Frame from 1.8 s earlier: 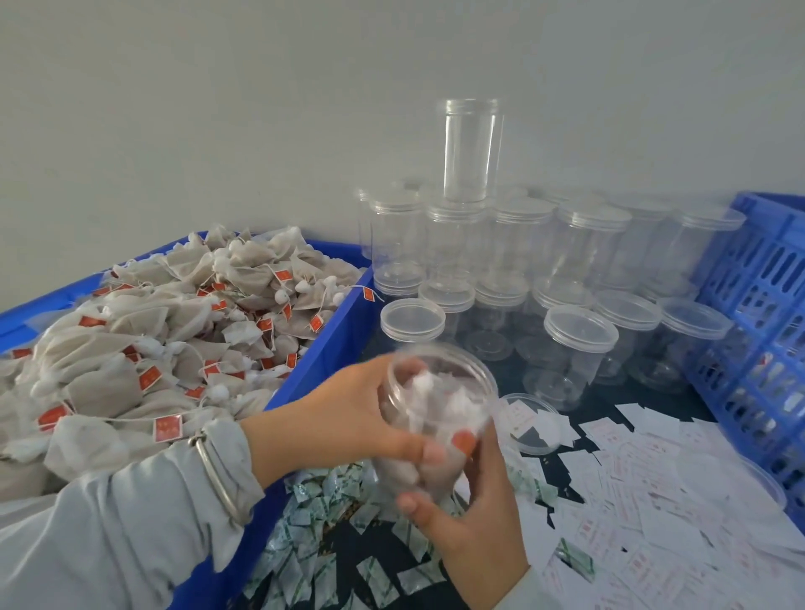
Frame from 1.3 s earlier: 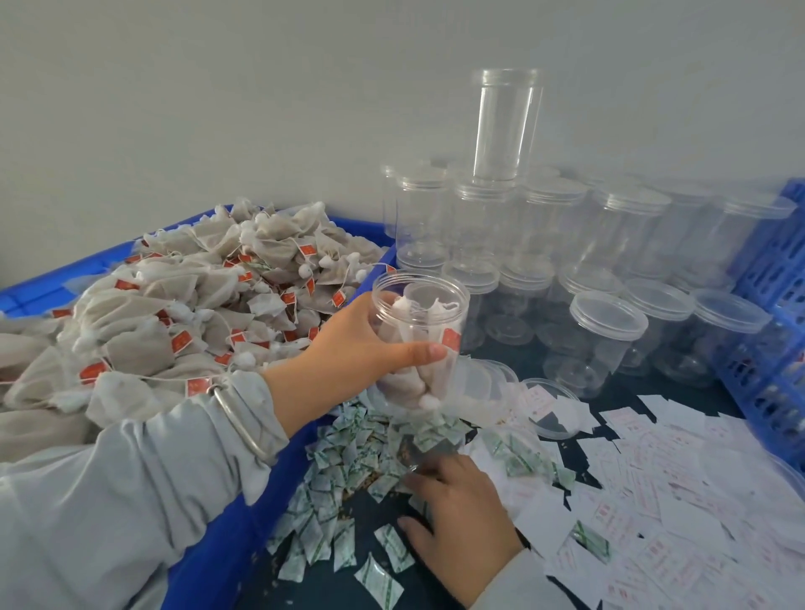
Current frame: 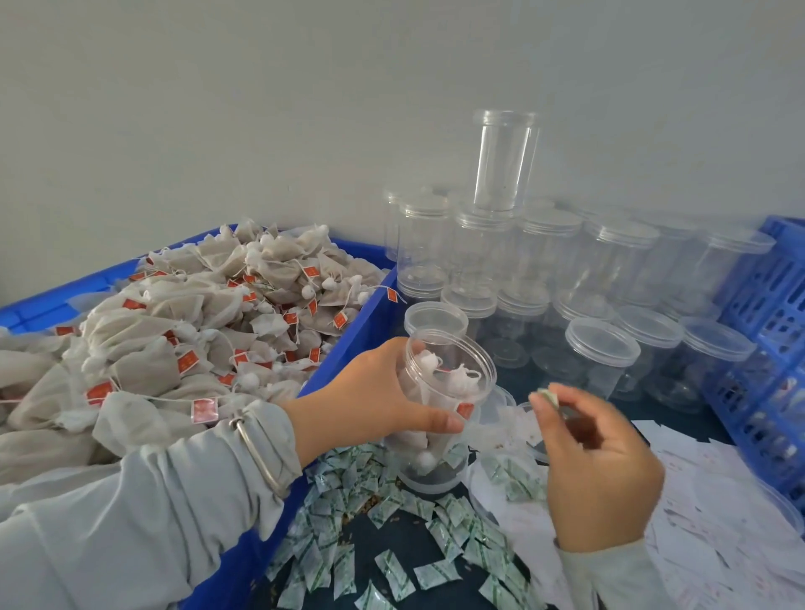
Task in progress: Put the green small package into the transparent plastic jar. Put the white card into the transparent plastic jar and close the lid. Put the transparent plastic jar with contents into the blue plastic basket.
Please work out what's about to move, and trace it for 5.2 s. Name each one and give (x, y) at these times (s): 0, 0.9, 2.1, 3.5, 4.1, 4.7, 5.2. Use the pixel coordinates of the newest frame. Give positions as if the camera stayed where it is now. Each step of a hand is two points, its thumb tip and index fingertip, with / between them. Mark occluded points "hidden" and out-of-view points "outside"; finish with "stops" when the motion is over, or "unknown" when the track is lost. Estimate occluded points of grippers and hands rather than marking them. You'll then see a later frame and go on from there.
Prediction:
transparent plastic jar: (439, 402) (445, 395) (456, 398) (462, 408) (753, 292) outside outside
white cloth bag with red tag: (448, 400) (457, 392) (470, 391) (459, 397) (737, 344) outside outside
white printed card: hidden hidden hidden (471, 388) (753, 251) hidden hidden
left hand: (466, 425)/(435, 345) (475, 425)/(441, 340) (489, 417)/(454, 357) (481, 445)/(471, 370) outside/(746, 219) outside outside
right hand: (536, 392)/(549, 386) (550, 395)/(541, 384) (614, 466)/(622, 449) (457, 417)/(475, 432) (779, 281)/(760, 294) outside outside

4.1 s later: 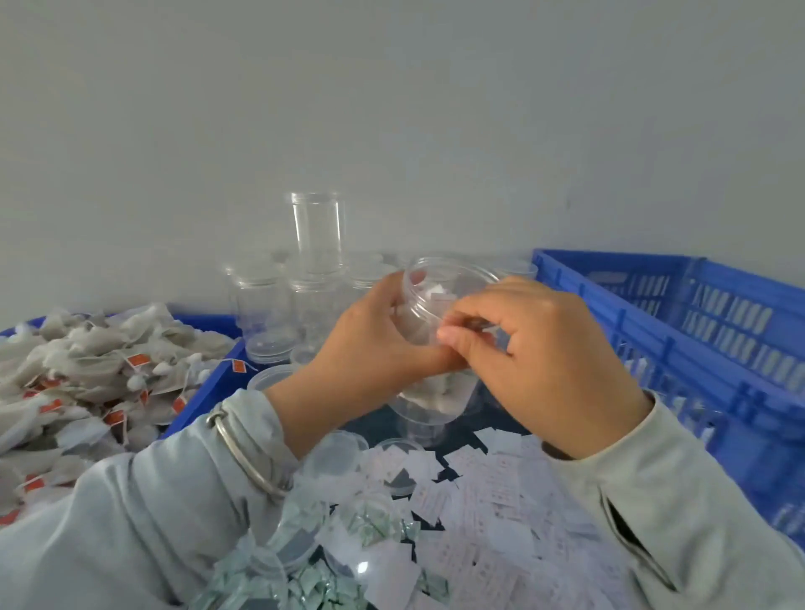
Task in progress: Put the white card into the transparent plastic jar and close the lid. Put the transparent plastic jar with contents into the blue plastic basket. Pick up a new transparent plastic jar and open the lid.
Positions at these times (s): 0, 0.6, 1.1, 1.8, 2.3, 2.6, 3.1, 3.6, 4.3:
transparent plastic jar: (440, 337) (679, 241) (611, 284) hidden hidden hidden hidden hidden hidden
transparent plastic jar: (427, 312) (427, 312) (427, 312) (427, 312) (427, 312) (427, 312) (428, 313) (314, 399) (343, 472)
clear round jar lid: (430, 276) (430, 276) (430, 276) (430, 276) (430, 276) (430, 276) (436, 277) (291, 374) (331, 460)
white cloth bag with red tag: (438, 377) (673, 247) (609, 294) hidden hidden hidden hidden hidden hidden
left hand: (474, 359)/(440, 281) (705, 263)/(626, 237) (659, 330)/(677, 315) unknown
right hand: (441, 331)/(445, 337) (679, 219)/(670, 220) (610, 275)/(609, 286) (607, 314)/(600, 321) (536, 251)/(523, 259) (431, 299)/(449, 285) (412, 310)/(454, 300) (300, 449)/(324, 365) (307, 514)/(334, 419)

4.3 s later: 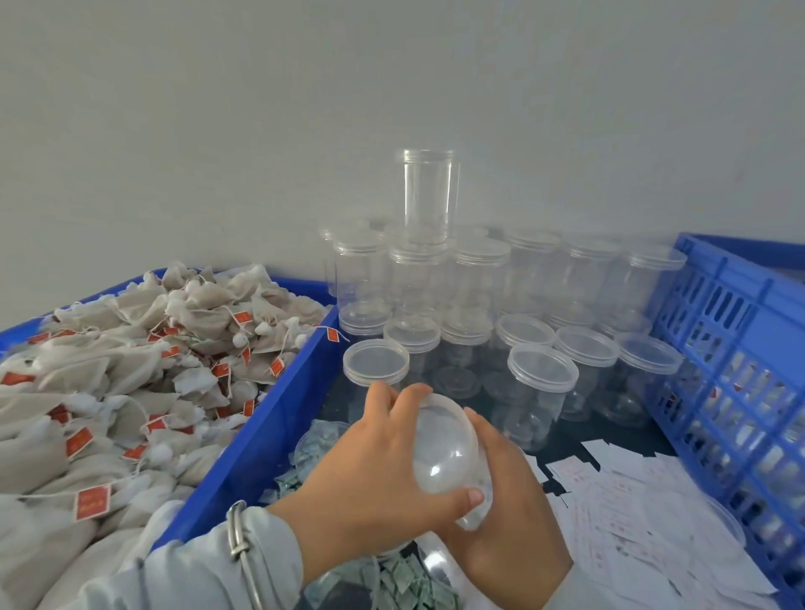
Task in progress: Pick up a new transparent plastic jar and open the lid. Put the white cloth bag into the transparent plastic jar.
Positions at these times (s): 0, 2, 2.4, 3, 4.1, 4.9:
transparent plastic jar: (455, 472) hidden hidden hidden (404, 517) (392, 519)
white cloth bag with red tag: hidden hidden hidden hidden (374, 461) (389, 533)

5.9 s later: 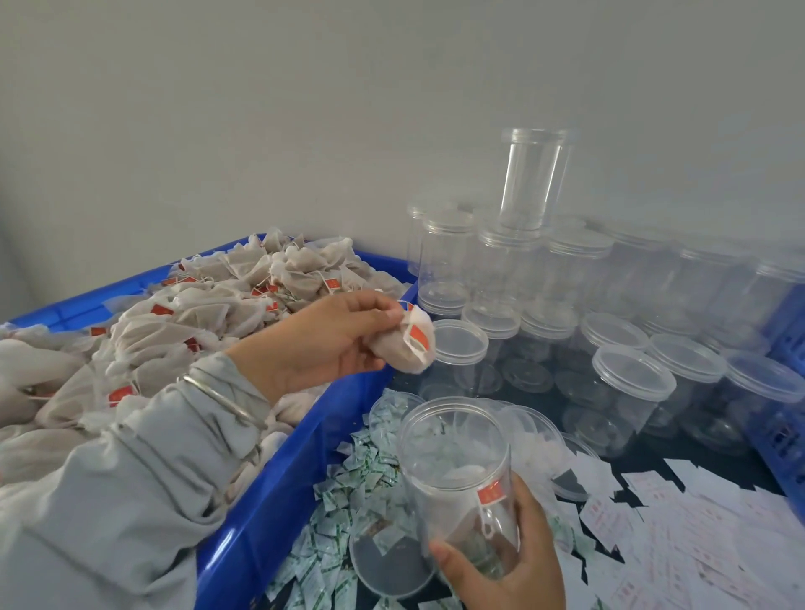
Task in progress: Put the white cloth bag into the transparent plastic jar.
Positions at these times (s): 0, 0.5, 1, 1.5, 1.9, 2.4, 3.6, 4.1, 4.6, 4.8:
white cloth bag with red tag: (465, 501) (476, 526) hidden hidden hidden hidden hidden hidden hidden hidden
white cloth bag with red tag: (405, 341) (469, 447) (465, 518) (460, 521) (462, 519) (456, 522) (451, 522) stops
white cloth bag with red tag: hidden hidden hidden hidden (320, 354) (369, 323) (486, 512) stops
white cloth bag with red tag: hidden hidden hidden hidden hidden hidden hidden hidden (323, 363) (325, 339)
left hand: (405, 315)/(410, 322) (457, 402)/(462, 407) (382, 323)/(396, 324) (316, 379)/(339, 366) (306, 365)/(308, 365) (360, 275)/(375, 281) (347, 307)/(350, 322) (317, 382)/(322, 376) (317, 359)/(309, 362) (319, 324)/(313, 336)
right hand: (405, 581)/(478, 462) (411, 592)/(483, 470) (424, 580)/(494, 462) (433, 588)/(489, 463) (422, 587)/(481, 459) (423, 599)/(484, 469) (416, 579)/(479, 467) (418, 585)/(475, 475) stops

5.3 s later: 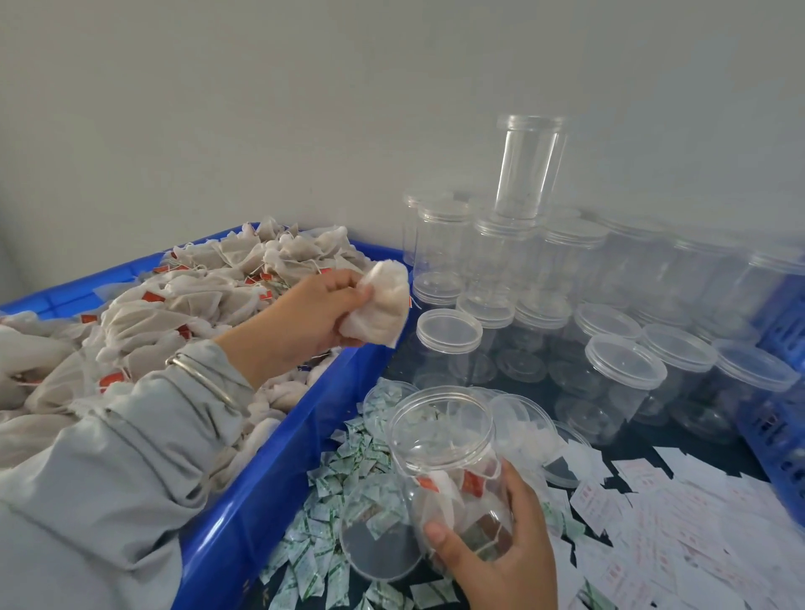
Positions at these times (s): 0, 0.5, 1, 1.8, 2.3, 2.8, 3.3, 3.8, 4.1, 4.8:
transparent plastic jar: (450, 475) (456, 479) (455, 487) (477, 475) (474, 474) (456, 483) (452, 479) (507, 462) (495, 451) (449, 408)
white cloth bag with red tag: (379, 304) (451, 413) (458, 472) (490, 485) (486, 483) (472, 492) (477, 505) hidden hidden hidden
white cloth bag with red tag: hidden hidden hidden hidden (306, 340) (434, 390) (450, 464) (506, 460) (504, 452) (454, 402)
left hand: (369, 290)/(383, 294) (446, 418)/(458, 409) (432, 442)/(477, 456) (283, 359)/(283, 352) (308, 314)/(309, 316) (433, 359)/(452, 351) (451, 424)/(475, 442) (493, 414)/(493, 338) (514, 500)/(515, 379) (486, 418)/(484, 348)
right hand: (408, 565)/(478, 459) (414, 558)/(481, 452) (395, 563)/(479, 456) (402, 544)/(478, 464) (413, 549)/(459, 465) (405, 567)/(463, 455) (401, 563)/(481, 468) (444, 513)/(511, 434) (461, 502)/(507, 430) (467, 513)/(457, 493)

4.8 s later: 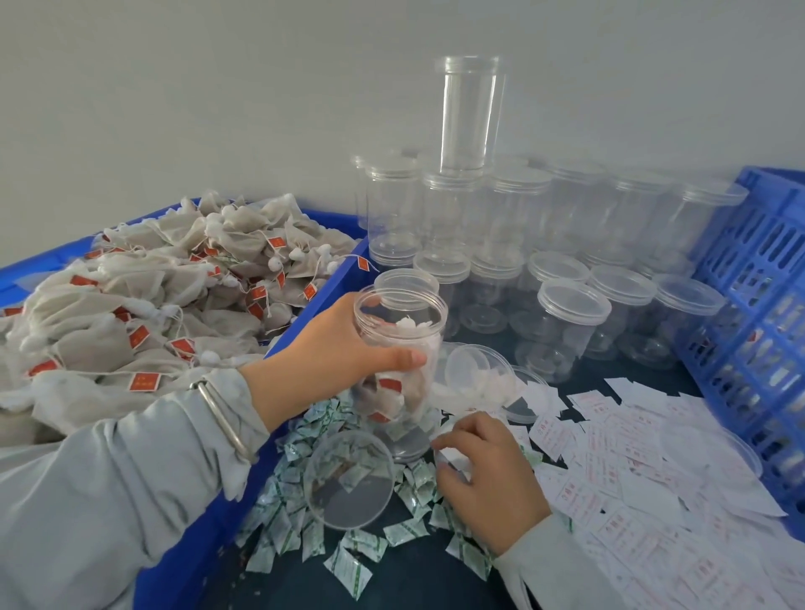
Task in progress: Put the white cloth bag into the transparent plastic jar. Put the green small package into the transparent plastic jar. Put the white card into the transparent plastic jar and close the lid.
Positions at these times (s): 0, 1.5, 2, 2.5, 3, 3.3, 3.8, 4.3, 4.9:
transparent plastic jar: (398, 355) (421, 384) (428, 383) (432, 384) (431, 387) (433, 392) (437, 393) (429, 384) (608, 280)
white cloth bag with red tag: (402, 348) (431, 372) (436, 365) (441, 367) (440, 373) (444, 383) (440, 390) (437, 375) (600, 282)
small green packet: (443, 455) hidden (444, 416) (448, 420) (442, 428) hidden hidden hidden (621, 326)
white printed card: hidden hidden (557, 438) (545, 440) (563, 416) (504, 352) (450, 356) (447, 381) (615, 246)
left hand: (435, 360)/(426, 293) (452, 408)/(436, 321) (466, 396)/(444, 324) (473, 405)/(450, 330) (464, 410)/(446, 330) (465, 422)/(448, 332) (464, 435)/(453, 332) (463, 415)/(442, 314) (660, 288)/(598, 206)
right hand: (433, 456)/(423, 439) (501, 345)/(483, 325) (538, 446)/(564, 416) (524, 438)/(539, 418) (587, 416)/(574, 398) (531, 343)/(546, 295) (476, 345)/(467, 314) (479, 364)/(449, 348) (634, 298)/(625, 251)

